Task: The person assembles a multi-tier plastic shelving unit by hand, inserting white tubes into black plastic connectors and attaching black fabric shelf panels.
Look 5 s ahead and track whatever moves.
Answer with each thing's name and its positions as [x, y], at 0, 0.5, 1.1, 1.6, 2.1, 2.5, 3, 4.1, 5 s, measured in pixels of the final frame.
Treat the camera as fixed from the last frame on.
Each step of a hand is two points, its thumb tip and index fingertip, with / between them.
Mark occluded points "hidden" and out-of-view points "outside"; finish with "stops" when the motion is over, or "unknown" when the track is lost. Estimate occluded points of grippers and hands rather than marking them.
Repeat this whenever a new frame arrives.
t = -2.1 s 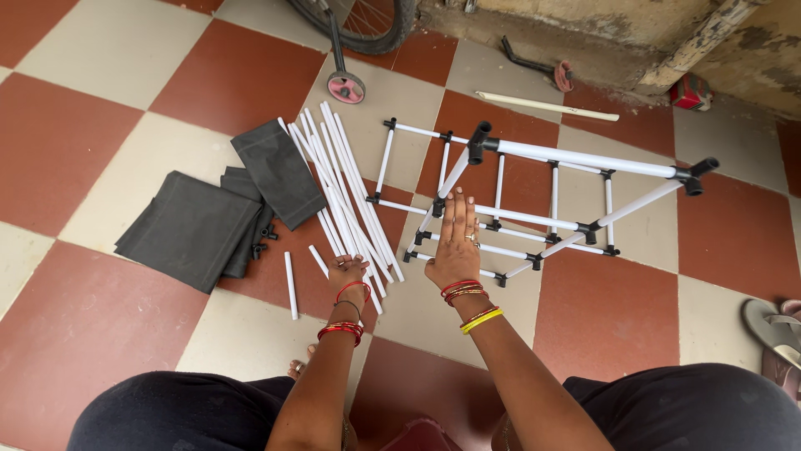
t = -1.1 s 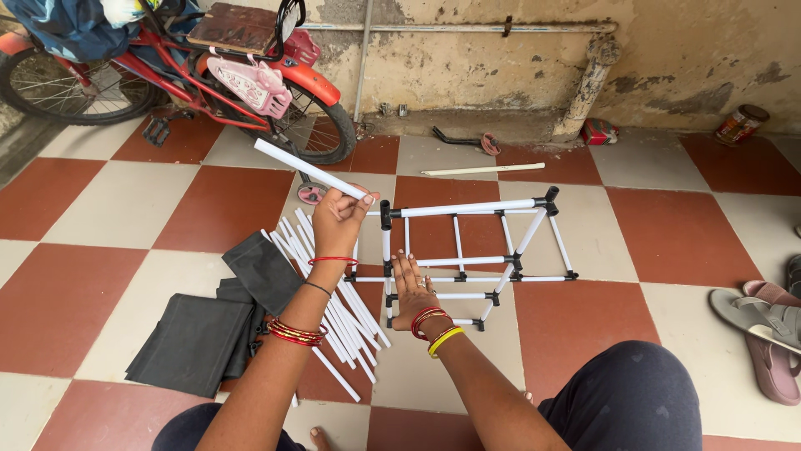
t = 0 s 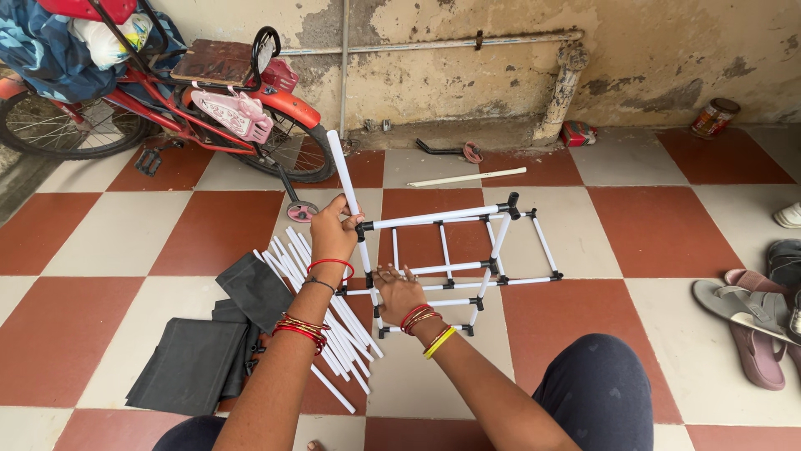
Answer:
left hand: [357, 216]/[356, 210] [358, 212]/[355, 206] [363, 184]/[359, 157] [377, 182]/[345, 188] [376, 181]/[358, 180] [364, 186]/[359, 186] [375, 192]/[355, 190] [352, 213]/[360, 194] [374, 252]/[376, 249]
right hand: [383, 307]/[372, 268] [374, 216]/[383, 217] [376, 219]/[383, 220] [377, 222]/[382, 224] [382, 242]/[387, 230] [382, 227]/[384, 221] [377, 224]/[382, 223] [377, 223]/[383, 224] [397, 258]/[407, 243]

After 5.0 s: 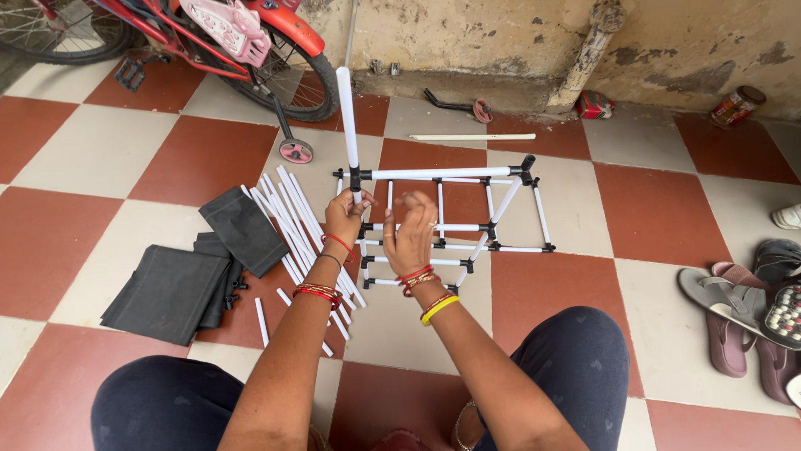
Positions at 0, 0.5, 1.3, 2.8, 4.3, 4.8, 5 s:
white plastic tube: [262, 322] [262, 322] [262, 322] [273, 318] [369, 245] [366, 248] [366, 251]
white tube frame with black connectors: [432, 228] [440, 221] [443, 215] [443, 205] [436, 225] stops
left hand: [366, 203]/[368, 200] [373, 194]/[377, 194] [307, 283]/[307, 273] [294, 347]/[286, 348] [371, 286]/[363, 273] [352, 156]/[351, 154] [369, 150]/[370, 154]
right hand: [390, 210]/[402, 196] [350, 252]/[375, 209] [374, 262]/[383, 207] [388, 236]/[394, 199] [348, 258]/[371, 216] stops

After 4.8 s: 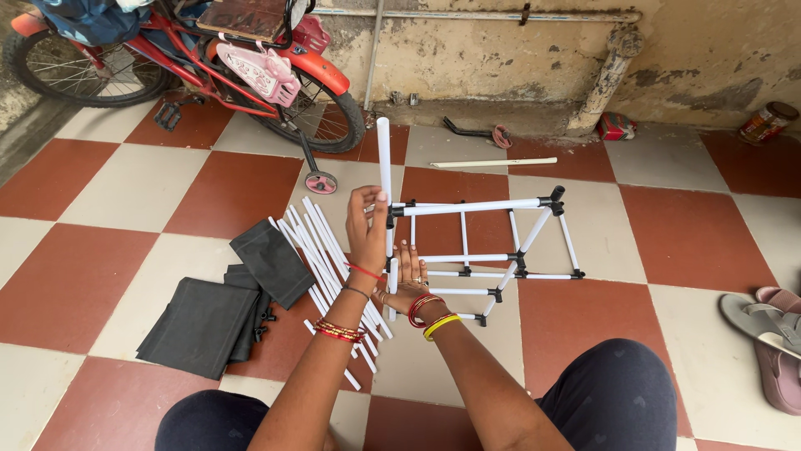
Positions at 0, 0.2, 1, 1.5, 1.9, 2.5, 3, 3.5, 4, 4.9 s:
long white plastic tube: [386, 160] [382, 161] [370, 159] [371, 165] [371, 166] [371, 166] [373, 168] [371, 170] [370, 168] [367, 165]
white plastic tube: [393, 286] [393, 289] [469, 237] [606, 141] [606, 132] [575, 147] [581, 140] [581, 162] [579, 151] [571, 155]
white tube frame with black connectors: [463, 258] [461, 258] [442, 257] [447, 262] stops
left hand: [380, 197]/[379, 194] [396, 190]/[396, 193] [383, 185]/[387, 196] [387, 190]/[388, 202] [385, 192]/[389, 204] [385, 194]/[389, 205] [386, 195]/[390, 205] [385, 196]/[390, 207] [381, 195]/[384, 200] [381, 193]/[384, 199]
right hand: [373, 291]/[397, 247] [374, 295]/[395, 248] [440, 237]/[444, 257] [554, 150]/[567, 178] [553, 141]/[568, 168] [530, 157]/[538, 179] [547, 126]/[553, 141] [558, 139]/[587, 157] [546, 132]/[552, 153] [545, 142]/[545, 170]

